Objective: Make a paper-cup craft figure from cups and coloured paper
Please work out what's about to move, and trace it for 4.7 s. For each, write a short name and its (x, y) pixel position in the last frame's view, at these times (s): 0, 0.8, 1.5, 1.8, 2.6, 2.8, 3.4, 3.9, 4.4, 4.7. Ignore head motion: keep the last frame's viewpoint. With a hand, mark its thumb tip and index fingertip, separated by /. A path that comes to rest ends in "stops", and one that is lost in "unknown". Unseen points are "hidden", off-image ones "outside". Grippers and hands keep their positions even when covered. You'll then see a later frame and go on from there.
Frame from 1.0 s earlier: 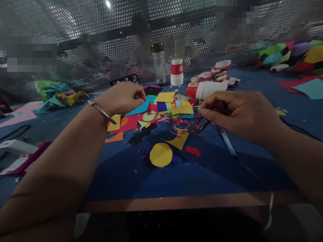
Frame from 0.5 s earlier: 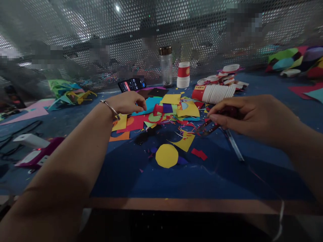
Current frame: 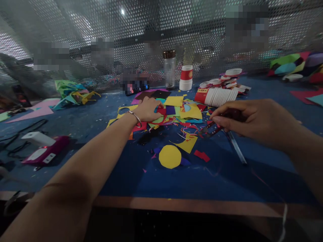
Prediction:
red paper piece: (141, 126) (135, 128) (141, 119) (138, 108) (151, 86) (167, 90) (193, 115) (194, 114) (187, 111) (172, 100)
scissors with dark red handles: (217, 123) (217, 123) (217, 124) (217, 124) (218, 118) (213, 121) (222, 121) (219, 126) (204, 128) (205, 126)
yellow paper scrap with a round hole: (113, 122) (113, 122) (113, 122) (109, 119) (136, 126) stops
left hand: (159, 116)/(161, 108) (147, 128)/(143, 121) (131, 125)/(135, 124) (126, 106)/(128, 105) (153, 96)/(147, 93) (162, 99)/(157, 98) (172, 119)/(178, 123) (181, 117)/(179, 105) (181, 114)/(170, 101) (170, 105)/(161, 96)
right hand: (212, 120)/(211, 122) (213, 119)/(211, 122) (214, 120)/(211, 121) (214, 119)/(210, 121) (216, 111)/(217, 114) (209, 116)/(210, 119) (209, 124)/(208, 119) (205, 110)/(214, 119) (199, 115)/(206, 121) (206, 130)/(207, 131)

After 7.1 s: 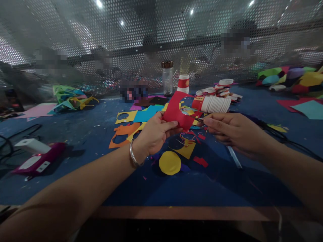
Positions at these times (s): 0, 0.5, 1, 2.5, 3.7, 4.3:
red paper piece: (178, 112) (179, 114) (181, 115) (185, 122) (189, 124) (191, 128)
left hand: (180, 122)/(173, 115) (181, 122)/(173, 114) (184, 125)/(175, 116) (186, 126)/(187, 126) (190, 127)/(189, 128) (194, 129)/(192, 130)
right hand: (201, 118)/(204, 129) (201, 120)/(206, 130) (201, 120)/(210, 132) (202, 122)/(203, 132) (200, 124)/(199, 134) (198, 125)/(199, 136)

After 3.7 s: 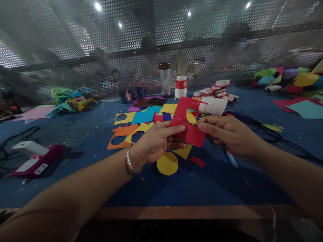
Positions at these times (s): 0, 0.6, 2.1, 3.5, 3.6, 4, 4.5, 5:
red paper piece: (186, 124) (188, 128) (166, 118) (188, 131) (188, 130) (188, 130) (188, 131) (187, 133)
scissors with dark red handles: (197, 124) (197, 125) (193, 133) hidden hidden hidden hidden hidden
left hand: (187, 127)/(186, 129) (190, 130)/(189, 131) (173, 116)/(164, 112) (189, 127)/(191, 133) (197, 134)/(192, 135) (192, 135)/(190, 132) (191, 136)/(189, 135) (186, 127)/(183, 137)
right hand: (196, 124)/(196, 134) (194, 126)/(196, 136) (190, 136)/(195, 137) (190, 132)/(197, 132) (188, 133)/(197, 131) (187, 134)/(194, 125) (187, 132)/(191, 129) (186, 134)/(192, 132)

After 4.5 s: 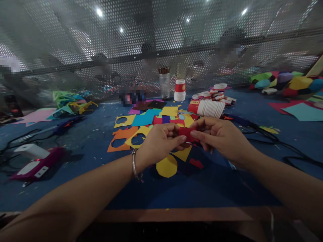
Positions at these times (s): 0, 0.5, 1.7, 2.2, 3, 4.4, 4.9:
left hand: (189, 139)/(188, 138) (185, 130)/(182, 139) (188, 137)/(185, 143) (191, 139)/(181, 144) (189, 130)/(183, 130) (186, 134)/(190, 133) (185, 134)/(188, 137)
right hand: (186, 134)/(190, 131) (185, 136)/(190, 134) (183, 142)/(193, 143) (191, 141)/(194, 143) (187, 138)/(194, 143) (192, 134)/(194, 135) (190, 136)/(192, 139)

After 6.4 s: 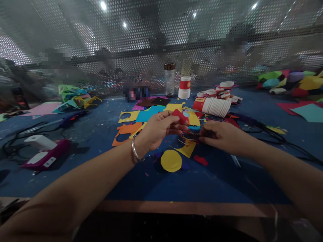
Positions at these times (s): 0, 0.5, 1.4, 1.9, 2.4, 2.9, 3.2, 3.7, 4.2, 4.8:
red paper piece: (180, 118) (176, 116) (175, 114) (176, 114) (182, 119) (184, 120) (185, 121) (186, 123) (188, 125) (189, 128)
scissors with dark red handles: (201, 136) (200, 123) (202, 126) (202, 128) (203, 127) (203, 128) (203, 129) (202, 129) (202, 130) (204, 133)
left hand: (179, 118)/(180, 120) (173, 121)/(175, 119) (172, 117)/(173, 116) (173, 118)/(173, 117) (183, 123)/(179, 122) (187, 125)/(184, 122) (187, 127)/(186, 123) (189, 127)/(185, 125) (190, 131)/(188, 130) (189, 134)/(186, 134)
right hand: (200, 139)/(202, 141) (199, 125)/(205, 131) (200, 129)/(207, 132) (200, 131)/(207, 134) (199, 129)/(204, 130) (200, 121)/(207, 136) (200, 122)/(206, 136) (199, 123)/(201, 137) (199, 125)/(201, 138) (197, 124)/(205, 138)

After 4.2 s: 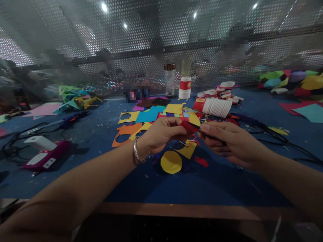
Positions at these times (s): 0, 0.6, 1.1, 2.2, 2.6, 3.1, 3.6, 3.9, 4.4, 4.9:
red paper piece: (188, 126) (188, 129) (183, 127) (191, 132) (193, 128) (191, 122) (177, 115) (176, 113) (176, 113) (182, 118)
scissors with dark red handles: (202, 132) (204, 134) (204, 122) (200, 123) (205, 119) (206, 120) (201, 126) stops
left hand: (190, 132)/(187, 131) (189, 135)/(186, 135) (184, 131)/(182, 129) (187, 135)/(189, 137) (194, 135)/(188, 132) (190, 125)/(186, 123) (171, 117)/(174, 116) (169, 116)/(172, 114) (170, 117)/(171, 114) (184, 124)/(179, 118)
right hand: (198, 126)/(201, 140) (197, 126)/(205, 140) (201, 118)/(211, 133) (191, 131)/(199, 133) (194, 127)/(201, 127) (193, 128)/(202, 128) (199, 124)/(200, 136) (201, 122)/(196, 137) (203, 121)/(198, 137) (200, 120)/(197, 136)

